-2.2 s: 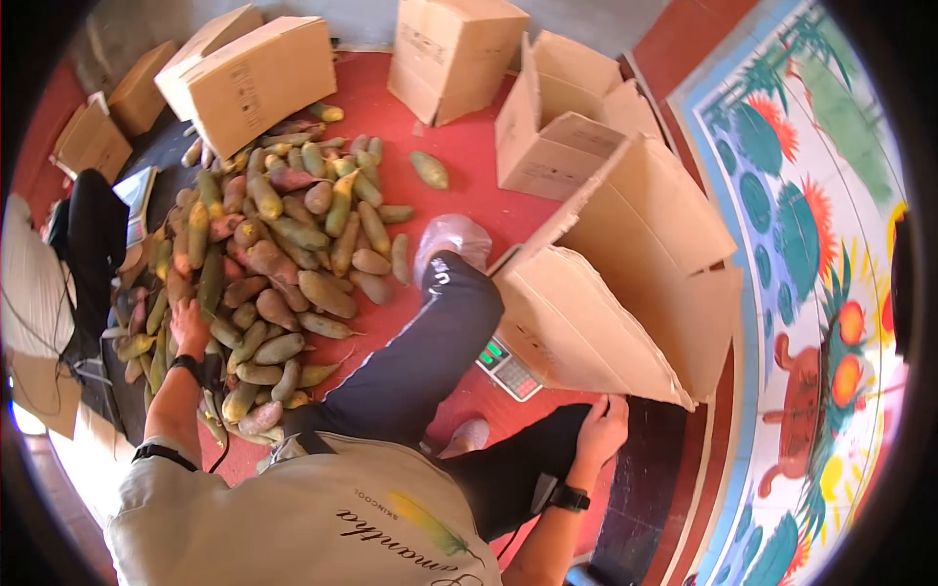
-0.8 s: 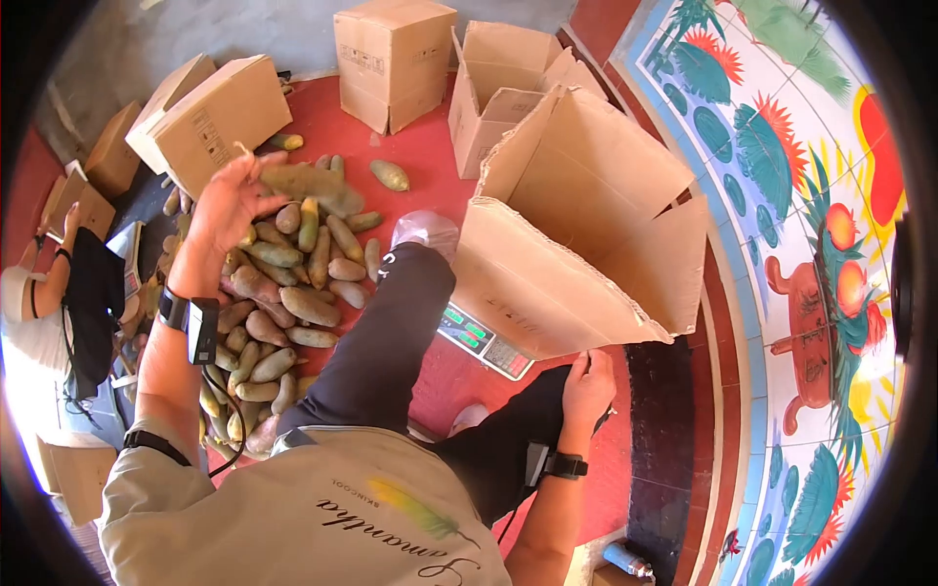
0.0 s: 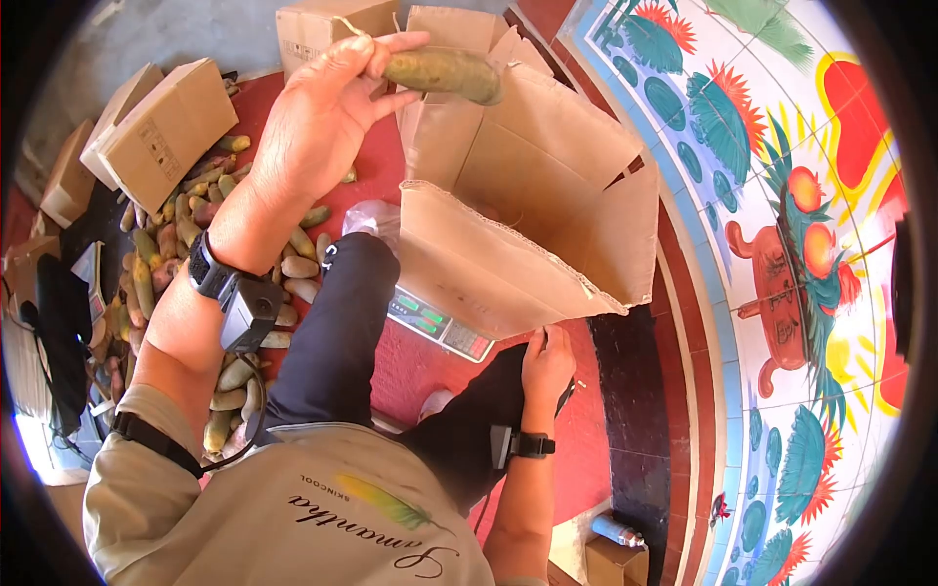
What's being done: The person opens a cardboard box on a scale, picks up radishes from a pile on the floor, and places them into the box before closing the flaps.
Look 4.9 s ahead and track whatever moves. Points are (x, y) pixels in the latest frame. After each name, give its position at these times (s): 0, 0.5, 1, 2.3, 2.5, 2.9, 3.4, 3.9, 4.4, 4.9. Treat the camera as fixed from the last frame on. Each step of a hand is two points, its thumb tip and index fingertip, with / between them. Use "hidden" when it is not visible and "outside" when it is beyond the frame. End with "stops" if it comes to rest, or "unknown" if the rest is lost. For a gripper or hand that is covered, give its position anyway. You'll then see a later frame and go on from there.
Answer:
long green-brown radish: (443, 73) (483, 197) hidden hidden hidden hidden hidden hidden hidden hidden
pale green radish: (227, 398) (227, 398) (227, 398) (227, 398) (227, 398) (227, 398) (234, 401) (263, 223) (468, 162) hidden
left hand: (358, 42)/(371, 77) (471, 158)/(487, 171) (275, 223)/(284, 228) (217, 392)/(205, 369) (221, 406)/(208, 378) (219, 413)/(209, 395) (235, 410)/(228, 406) (244, 247)/(248, 237) (434, 157)/(436, 140) (279, 254)/(284, 253)

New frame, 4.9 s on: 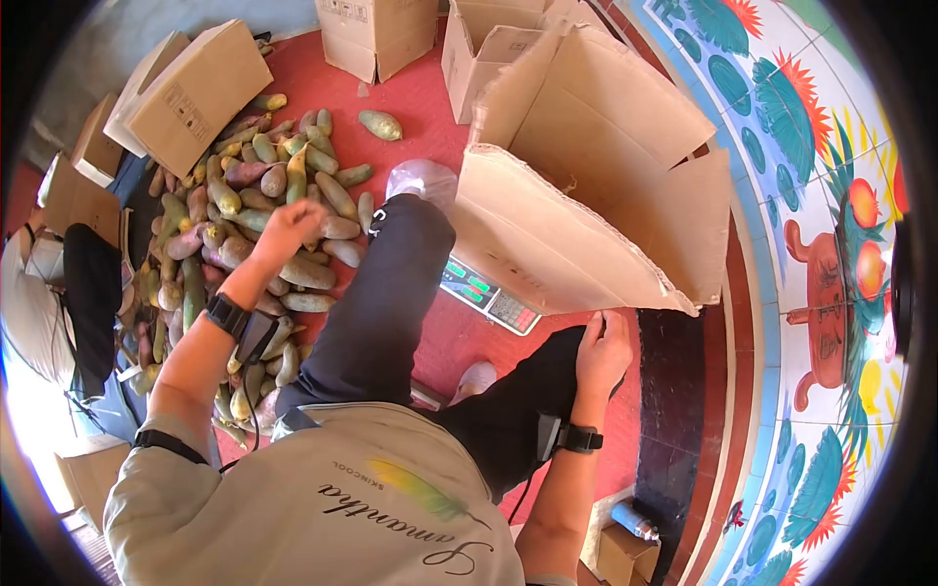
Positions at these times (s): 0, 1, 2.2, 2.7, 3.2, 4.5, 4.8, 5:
plump pale green radish with root tail: (287, 366) (288, 367) (293, 320) (303, 303) (301, 272) (317, 229) (321, 221) (324, 214)
left hand: (317, 217)/(323, 216) (286, 366)/(282, 352) (285, 319)/(277, 317) (291, 296)/(282, 299) (292, 278)/(289, 285) (290, 224)/(296, 221) (288, 217)/(297, 214) (290, 213)/(301, 206)

